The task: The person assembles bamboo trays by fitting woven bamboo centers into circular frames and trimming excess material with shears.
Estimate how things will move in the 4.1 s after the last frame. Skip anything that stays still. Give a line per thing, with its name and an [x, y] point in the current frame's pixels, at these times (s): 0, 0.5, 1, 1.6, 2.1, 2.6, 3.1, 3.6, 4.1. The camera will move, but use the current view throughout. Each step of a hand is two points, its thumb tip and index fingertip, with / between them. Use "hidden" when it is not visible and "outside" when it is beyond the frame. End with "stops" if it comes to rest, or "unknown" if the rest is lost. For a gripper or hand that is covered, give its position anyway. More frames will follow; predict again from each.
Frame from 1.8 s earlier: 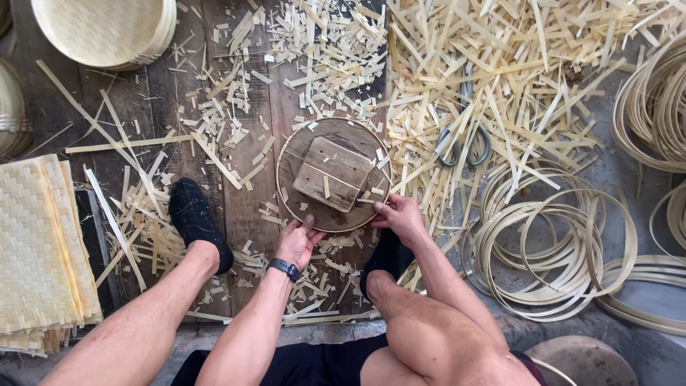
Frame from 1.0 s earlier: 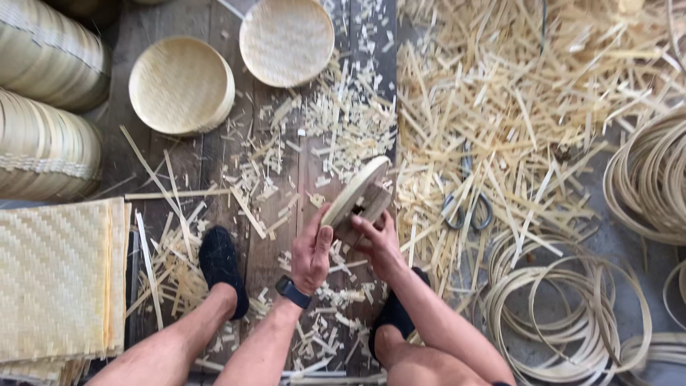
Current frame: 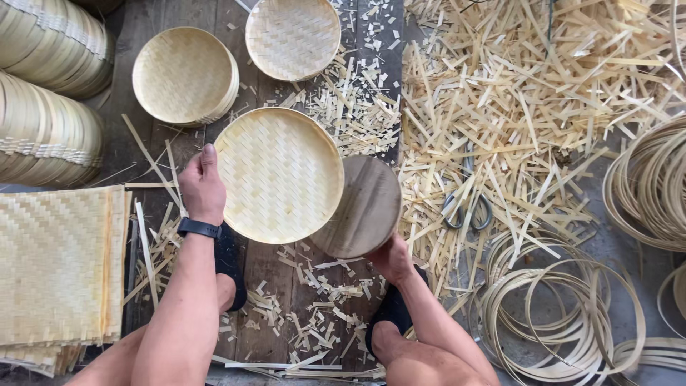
round wooden mold: [359, 207] [379, 229] [363, 224] [343, 218] stops
round woven bamboo tray: [278, 175] [321, 207] [321, 192] [168, 70] [167, 74] [172, 77] stops
square woven bamboo mat: [54, 266] [54, 266] [54, 266] [54, 266] [54, 266] [54, 266] [25, 283] outside outside
left hand: [212, 148]/[224, 159] [283, 164]/[282, 173] [362, 233]/[363, 215] [203, 125]/[208, 117] [200, 127]/[206, 119] [151, 192]/[87, 163] [99, 243]/[90, 244] [229, 305]/[233, 303] [69, 223]/[65, 200]
right hand: [393, 225]/[369, 216] [374, 252]/[372, 250] [377, 253]/[379, 250] [384, 266]/[385, 262] [382, 268]/[383, 261] [384, 271]/[386, 267] [386, 274]/[389, 272] [381, 272]/[383, 269] [381, 270]/[384, 268]

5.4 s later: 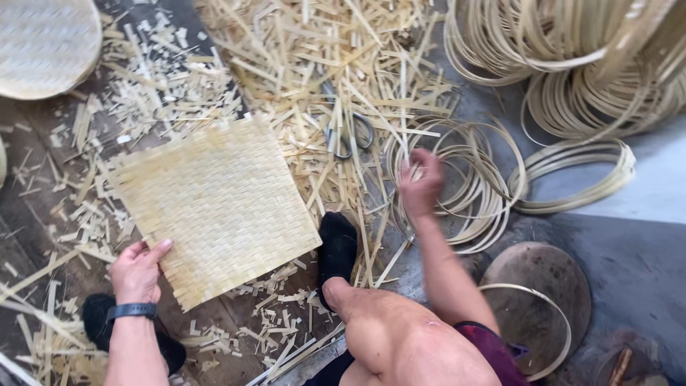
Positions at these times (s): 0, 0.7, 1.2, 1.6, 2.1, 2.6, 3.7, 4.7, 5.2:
square woven bamboo mat: [214, 209] [193, 227] stops
thin bamboo hoop: [456, 182] [326, 199] [287, 311] [281, 308] [145, 240] [213, 256] [204, 219] [134, 182] [132, 178]
left hand: [168, 244]/[155, 237] [289, 235]/[268, 196] [83, 259]/[161, 251] [106, 223]/[166, 267] [32, 223]/[101, 204] [115, 233]/[141, 248] [69, 227]/[112, 233] [13, 234]/[49, 247] [13, 239]/[51, 248]
right hand: [397, 166]/[407, 158] [358, 199]/[350, 183] [202, 244]/[202, 223] [185, 256]/[166, 254] [173, 271]/[182, 255] [151, 209]/[201, 173] [210, 121]/[247, 143] [256, 152]/[244, 198] [266, 147]/[234, 181]

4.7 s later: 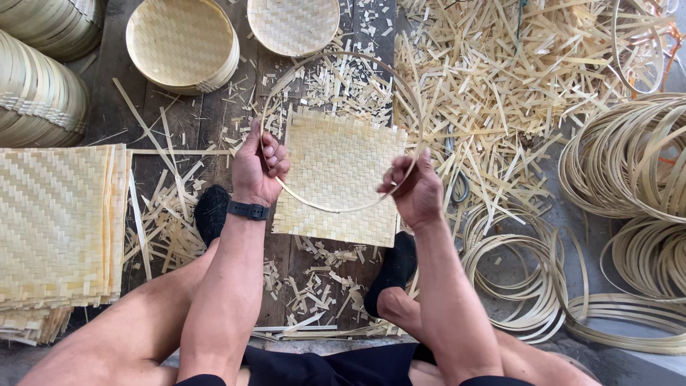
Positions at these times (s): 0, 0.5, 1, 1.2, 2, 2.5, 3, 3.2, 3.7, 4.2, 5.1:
square woven bamboo mat: [339, 178] [339, 178] [339, 178] [339, 178] [339, 178] [342, 176] [343, 179] [343, 179] [343, 178] [348, 159] [348, 169]
thin bamboo hoop: [341, 131] [338, 128] [341, 149] [354, 189] [341, 180] [340, 186] [341, 188] [342, 191] [340, 191] [348, 183] [344, 194]
left hand: [249, 123]/[263, 141] [247, 125]/[263, 143] [262, 131]/[273, 151] [285, 143]/[291, 163] [292, 173]/[288, 168] [290, 183]/[284, 180] [292, 188]/[287, 184] [293, 189]/[288, 182] [291, 187]/[288, 182] [347, 139]/[347, 136] [347, 144]/[345, 150]
right hand: [423, 154]/[400, 178] [426, 156]/[395, 165] [423, 156]/[399, 170] [418, 143]/[417, 167] [391, 185]/[395, 173] [388, 192]/[393, 184] [390, 191]/[395, 185] [390, 193]/[395, 186] [389, 193]/[393, 187] [315, 237]/[318, 200] [359, 152]/[358, 148]

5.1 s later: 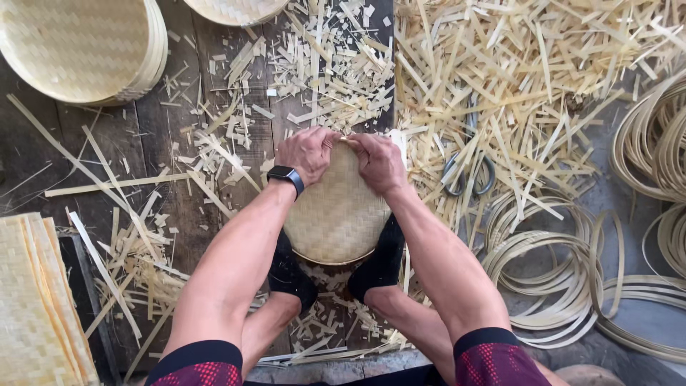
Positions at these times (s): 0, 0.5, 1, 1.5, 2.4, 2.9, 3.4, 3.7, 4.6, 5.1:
round wooden mold: hidden hidden hidden hidden [324, 205] [321, 205] [330, 205] [332, 206] [337, 208] [339, 214]
square woven bamboo mat: [336, 200] [332, 198] [332, 205] [332, 206] [321, 204] [318, 198] [327, 199] [331, 204] [337, 209] [340, 216]
thin bamboo hoop: [336, 200] [331, 198] [333, 203] [331, 204] [323, 209] [318, 209] [328, 205] [331, 209] [335, 209] [337, 214]
metal shears: [469, 157] [469, 157] [469, 157] [469, 157] [469, 157] [469, 157] [456, 151] [456, 178] [411, 194] [401, 187]
handful of bamboo scraps: hidden hidden hidden hidden [465, 166] [500, 91] hidden hidden hidden hidden
left hand: [334, 134]/[333, 139] [335, 127]/[324, 142] [285, 125]/[280, 116] [282, 144]/[281, 174] [299, 256]/[310, 252] [348, 221]/[288, 183] [358, 233]/[320, 181] [356, 238]/[334, 178] [355, 235]/[324, 172] [344, 248]/[341, 178]
right hand: [352, 143]/[350, 135] [373, 142]/[371, 158] [298, 133]/[310, 144] [309, 135]/[320, 129] [441, 197]/[468, 189] [505, 118]/[499, 116] [433, 185]/[457, 171] [440, 208]/[443, 200] [416, 204]/[428, 196] [409, 195]/[425, 182]

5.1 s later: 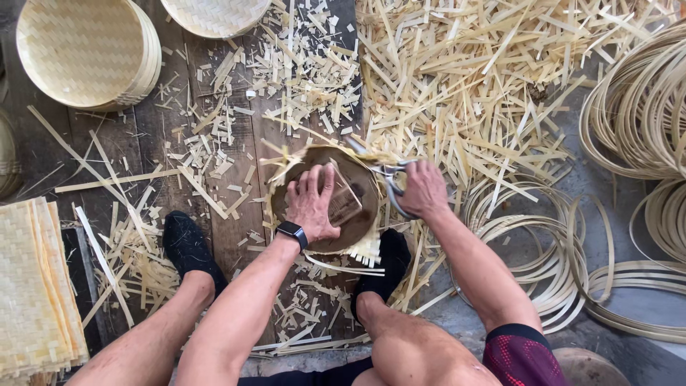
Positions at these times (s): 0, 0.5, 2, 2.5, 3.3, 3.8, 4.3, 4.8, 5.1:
round wooden mold: [328, 199] [325, 201] [317, 206] stops
square woven bamboo mat: [326, 199] [324, 201] [315, 204] stops
thin bamboo hoop: [326, 199] [324, 201] [315, 206] stops
left hand: [335, 234]/[327, 165] [321, 241]/[338, 172] [320, 244]/[334, 175] [343, 220]/[297, 169] [323, 242]/[325, 173] [346, 225]/[323, 169] [330, 241]/[338, 185] [348, 214]/[312, 168] [341, 228]/[327, 179]
right hand: [398, 183]/[415, 171] [399, 180]/[408, 168] [385, 174]/[397, 159] [404, 167]/[405, 164] [395, 175]/[400, 165] [398, 170]/[404, 164] [400, 178]/[407, 167] [398, 169]/[403, 165] [399, 176]/[399, 170]

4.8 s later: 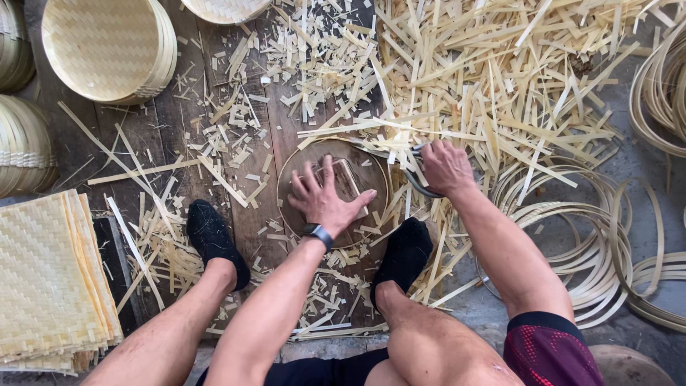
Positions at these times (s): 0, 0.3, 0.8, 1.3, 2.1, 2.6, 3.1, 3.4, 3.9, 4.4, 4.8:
round wooden mold: [334, 193] [334, 194] [334, 197] [334, 200] [334, 200] [343, 200] [342, 174] [338, 169] [353, 170] [334, 197] [341, 182]
square woven bamboo mat: [333, 193] [333, 194] [333, 197] [336, 197] [332, 198] [343, 200] [342, 174] [338, 169] [338, 152] [330, 174] [328, 165]
thin bamboo hoop: [333, 193] [333, 194] [333, 197] [336, 197] [332, 198] [343, 200] [342, 174] [338, 169] [343, 159] [332, 180] [332, 171]
metal shears: [403, 159] [398, 156] [400, 158] [468, 130] stops
left hand: [368, 202]/[331, 154] [361, 216]/[347, 166] [353, 229]/[360, 181] [343, 148]/[333, 141] [292, 158]/[285, 156] [295, 180]/[291, 178] [306, 204]/[309, 204] [318, 212]/[319, 208] [300, 207]/[298, 171] [317, 165]/[311, 150] [299, 172]/[300, 144]
right hand: [423, 155]/[428, 150] [423, 162]/[424, 155] [426, 162]/[431, 165] [408, 175]/[415, 170] [387, 196]/[392, 193] [396, 191]/[397, 188] [387, 198]/[384, 203] [378, 202]/[378, 193] [351, 200]/[395, 136] [319, 250]/[358, 170] [327, 224]/[382, 154]

